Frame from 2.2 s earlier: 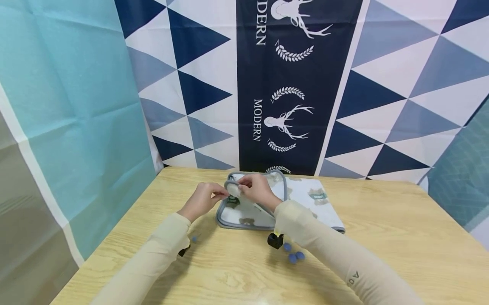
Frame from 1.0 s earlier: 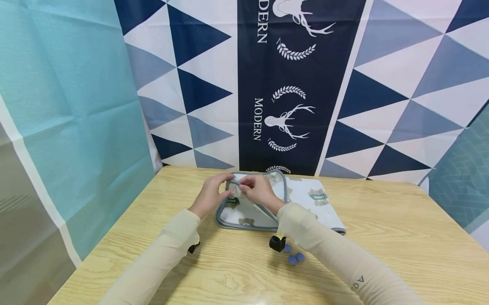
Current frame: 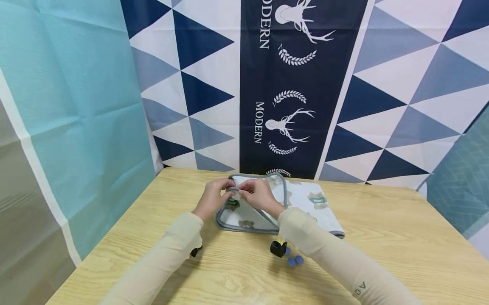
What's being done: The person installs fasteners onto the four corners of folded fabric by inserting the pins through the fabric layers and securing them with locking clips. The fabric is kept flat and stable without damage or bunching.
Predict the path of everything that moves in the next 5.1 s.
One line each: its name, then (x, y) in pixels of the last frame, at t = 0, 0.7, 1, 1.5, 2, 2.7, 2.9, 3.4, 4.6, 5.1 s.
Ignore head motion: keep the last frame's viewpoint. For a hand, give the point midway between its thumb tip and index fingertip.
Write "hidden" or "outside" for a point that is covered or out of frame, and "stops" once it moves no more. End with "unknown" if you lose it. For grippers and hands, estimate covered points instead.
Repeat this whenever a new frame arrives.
round blue fastener cap: (287, 252) (287, 252) (287, 252) (287, 252) (285, 251) (270, 229) (267, 224) (258, 210) (247, 192) (246, 191)
left hand: (243, 190) (242, 195) (241, 195) (241, 197) (242, 198) (244, 199) (244, 200) (242, 200) (247, 198) (247, 197)
right hand: (246, 191) (263, 208) (273, 218) (286, 241) (288, 248) (278, 229) (273, 224) (264, 210) (254, 190) (253, 189)

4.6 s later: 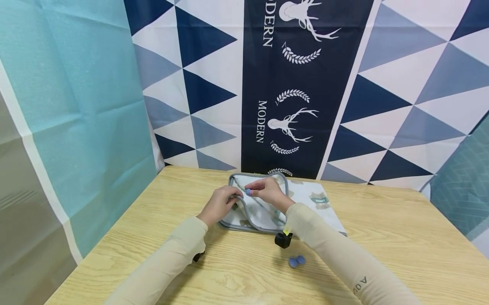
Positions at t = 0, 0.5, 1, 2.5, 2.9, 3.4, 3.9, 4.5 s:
left hand: (248, 198) (249, 197) (248, 198) (236, 197) (217, 229) (199, 235) (201, 238) (206, 241)
right hand: (255, 190) (254, 189) (253, 190) (252, 197) (256, 195) (265, 187) (284, 177) (294, 178)

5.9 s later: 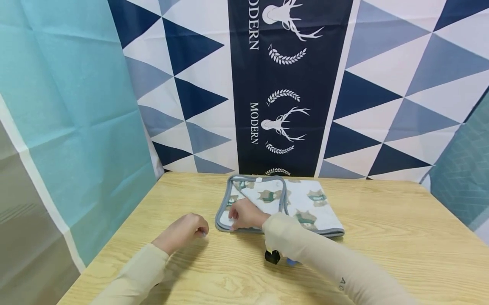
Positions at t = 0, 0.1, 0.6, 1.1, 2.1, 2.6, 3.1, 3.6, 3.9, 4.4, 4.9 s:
small pale blue fastener pin: (203, 235) (204, 234) (207, 231) (216, 220) hidden hidden hidden hidden hidden hidden hidden
left hand: (210, 234) (212, 233) (217, 231) (225, 219) (237, 198) (243, 201) stops
right hand: (239, 224) (236, 226) (237, 223) (239, 208) (243, 200) (245, 200) (245, 200) (247, 198) (247, 198) (248, 199) (278, 211)

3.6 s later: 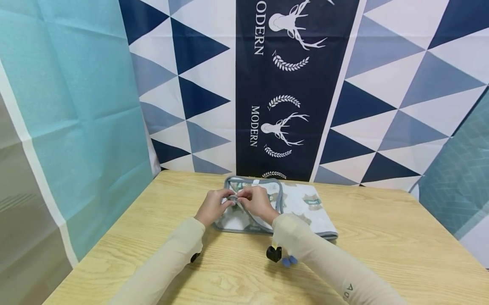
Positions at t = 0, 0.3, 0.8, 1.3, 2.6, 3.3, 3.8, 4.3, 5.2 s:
round blue fastener cap: (293, 260) (293, 260) (293, 260) (293, 260) (279, 228) (251, 200) (246, 195) (242, 196) (240, 196)
right hand: (246, 198) (245, 198) (246, 199) (276, 212) (285, 228) (258, 201) (253, 196) (249, 195) (248, 195)

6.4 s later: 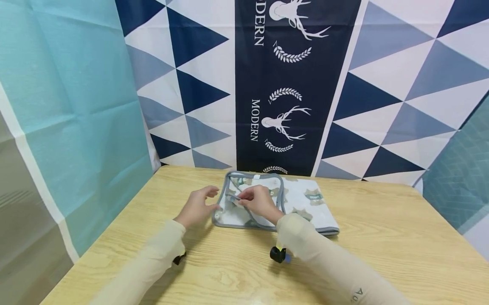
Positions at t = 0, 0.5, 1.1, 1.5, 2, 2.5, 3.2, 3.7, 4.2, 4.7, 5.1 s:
left hand: (227, 198) (194, 236) (190, 234) (189, 236) (189, 236) (204, 235) (214, 219) (228, 207) (234, 202) (239, 197) (239, 197)
right hand: (246, 200) (259, 190) (277, 177) (284, 182) (267, 185) (229, 224) (234, 211) (245, 196) (245, 197) stops

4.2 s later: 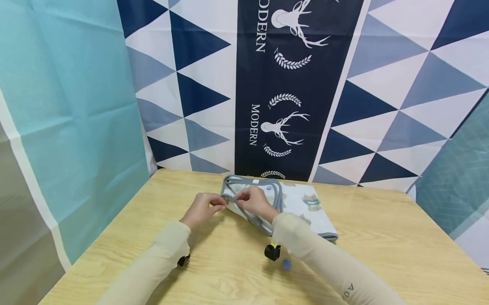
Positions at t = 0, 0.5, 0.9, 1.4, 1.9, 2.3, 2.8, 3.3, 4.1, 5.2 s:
round blue fastener cap: (287, 264) (287, 264) (287, 264) (282, 261) (275, 252) (251, 215) (240, 199) (238, 199) (237, 199) (230, 204)
right hand: (244, 201) (244, 202) (244, 204) (285, 255) (281, 253) (258, 218) (247, 200) stops

